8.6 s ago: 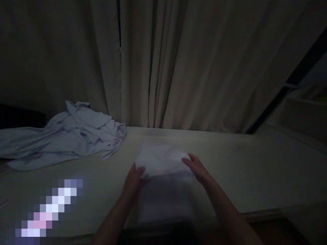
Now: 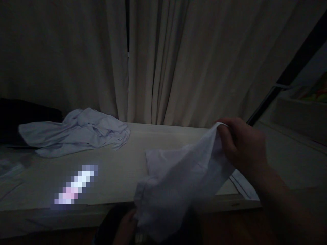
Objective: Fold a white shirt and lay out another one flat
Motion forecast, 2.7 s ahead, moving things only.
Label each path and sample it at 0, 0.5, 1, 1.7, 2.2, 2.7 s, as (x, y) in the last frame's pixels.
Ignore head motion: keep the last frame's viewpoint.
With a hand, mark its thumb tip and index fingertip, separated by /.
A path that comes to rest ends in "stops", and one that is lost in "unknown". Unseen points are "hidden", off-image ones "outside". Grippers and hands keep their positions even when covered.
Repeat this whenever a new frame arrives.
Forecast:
white long-sleeved shirt: (179, 182) (162, 137) (166, 171) (164, 183) (162, 184) (165, 184)
right hand: (219, 128)/(215, 124) (233, 108)/(234, 112) (230, 176)/(228, 178) (180, 235)/(175, 221) (197, 204)/(192, 203) (195, 206)/(194, 202)

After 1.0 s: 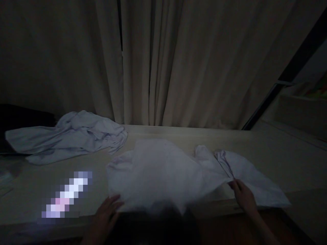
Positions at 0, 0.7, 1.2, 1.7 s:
white long-sleeved shirt: (163, 177) (162, 189) (159, 190) (162, 191)
left hand: (117, 209)/(122, 202) (116, 175)/(117, 179) unknown
right hand: (232, 180)/(230, 183) outside/(175, 231) (198, 214)/(192, 211) (196, 214)/(194, 209)

